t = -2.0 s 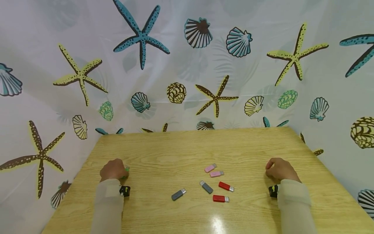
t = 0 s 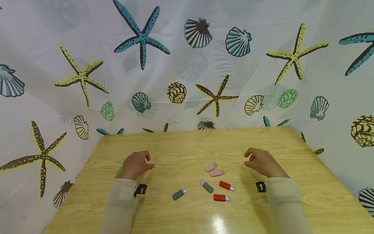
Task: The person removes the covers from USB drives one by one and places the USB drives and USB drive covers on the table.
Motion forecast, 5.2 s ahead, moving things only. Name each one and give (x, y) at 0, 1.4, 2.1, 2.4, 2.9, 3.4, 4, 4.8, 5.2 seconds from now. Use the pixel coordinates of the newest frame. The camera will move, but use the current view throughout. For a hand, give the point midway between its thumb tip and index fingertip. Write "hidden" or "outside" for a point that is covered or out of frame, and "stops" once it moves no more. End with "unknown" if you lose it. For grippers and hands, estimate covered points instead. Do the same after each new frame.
gray USB drive: (179, 194) (179, 194) (181, 192) (182, 192) (182, 191) (182, 191) (182, 180) (184, 169) (188, 170)
clear USB cover: (185, 190) (185, 190) (185, 190) (185, 191) (185, 191) (185, 191) (185, 180) (189, 168) (195, 168)
left hand: (155, 162) (178, 177) (182, 187) (183, 189) (183, 188) (183, 188) (184, 178) (187, 168) (194, 169)
right hand: (243, 158) (225, 162) (223, 164) (222, 164) (222, 164) (221, 165) (220, 165) (218, 166) (215, 167)

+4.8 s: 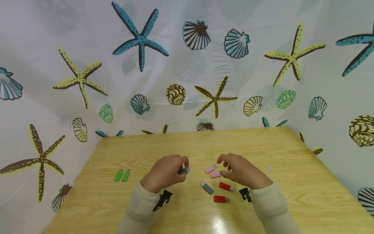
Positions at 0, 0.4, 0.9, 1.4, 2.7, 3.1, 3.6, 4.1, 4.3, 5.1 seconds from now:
gray USB drive: (183, 171) (188, 171) (193, 175) (198, 180) (197, 182) stops
clear USB cover: (189, 170) (195, 170) (200, 174) (207, 179) (205, 182) stops
left hand: (187, 169) (194, 170) (199, 172) (204, 177) (203, 182) stops
right hand: (218, 167) (215, 168) (208, 174) (205, 179) (203, 183) stops

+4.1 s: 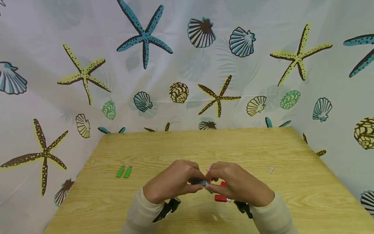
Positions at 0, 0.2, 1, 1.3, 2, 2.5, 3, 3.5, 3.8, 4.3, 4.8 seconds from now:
gray USB drive: (199, 183) (199, 184) (200, 182) (199, 181) (197, 180) (191, 172) (174, 165) (162, 163) (155, 162) (145, 160) (142, 163)
clear USB cover: (207, 183) (208, 184) (209, 182) (209, 179) (207, 180) (216, 172) (228, 164) (235, 162) (238, 160) (243, 157) (248, 160)
left hand: (206, 183) (206, 184) (205, 183) (204, 181) (201, 181) (195, 173) (179, 166) (168, 165) (161, 163) (150, 162) (146, 164)
right hand: (206, 183) (206, 184) (207, 183) (206, 179) (207, 179) (215, 170) (227, 162) (233, 160) (237, 159) (241, 156) (245, 157)

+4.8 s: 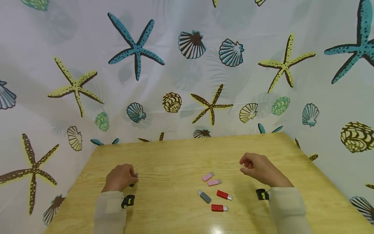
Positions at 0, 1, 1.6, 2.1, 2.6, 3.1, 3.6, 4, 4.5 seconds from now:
gray USB drive: (136, 175) (135, 179) (134, 181) (133, 181) (133, 181) (132, 181) (131, 181) (129, 184) (129, 184)
right hand: (239, 165) (249, 171) (255, 174) (256, 177) (255, 177) (254, 177) (255, 177) (255, 176) (251, 173)

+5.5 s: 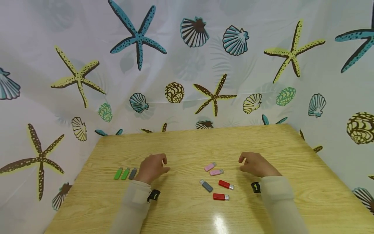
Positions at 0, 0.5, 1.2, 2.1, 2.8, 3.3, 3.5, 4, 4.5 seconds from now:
gray USB drive: (207, 186) (207, 186) (207, 186) (207, 186) (207, 185) (204, 186) (202, 185) (200, 181) (197, 174)
left hand: (170, 165) (186, 168) (199, 173) (208, 179) (208, 182) (205, 181) (202, 182) (202, 180) (203, 174)
right hand: (238, 163) (231, 164) (226, 166) stops

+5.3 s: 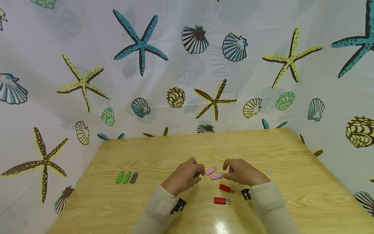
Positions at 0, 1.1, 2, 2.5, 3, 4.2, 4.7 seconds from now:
gray USB drive: (197, 174) (200, 179) (199, 183) (198, 184) (198, 181) stops
left hand: (204, 175) (206, 172) (206, 179) (203, 186) (203, 183) (201, 180) (200, 179)
right hand: (222, 171) (210, 174) (204, 184) (203, 185) (203, 182) (203, 179) (203, 178)

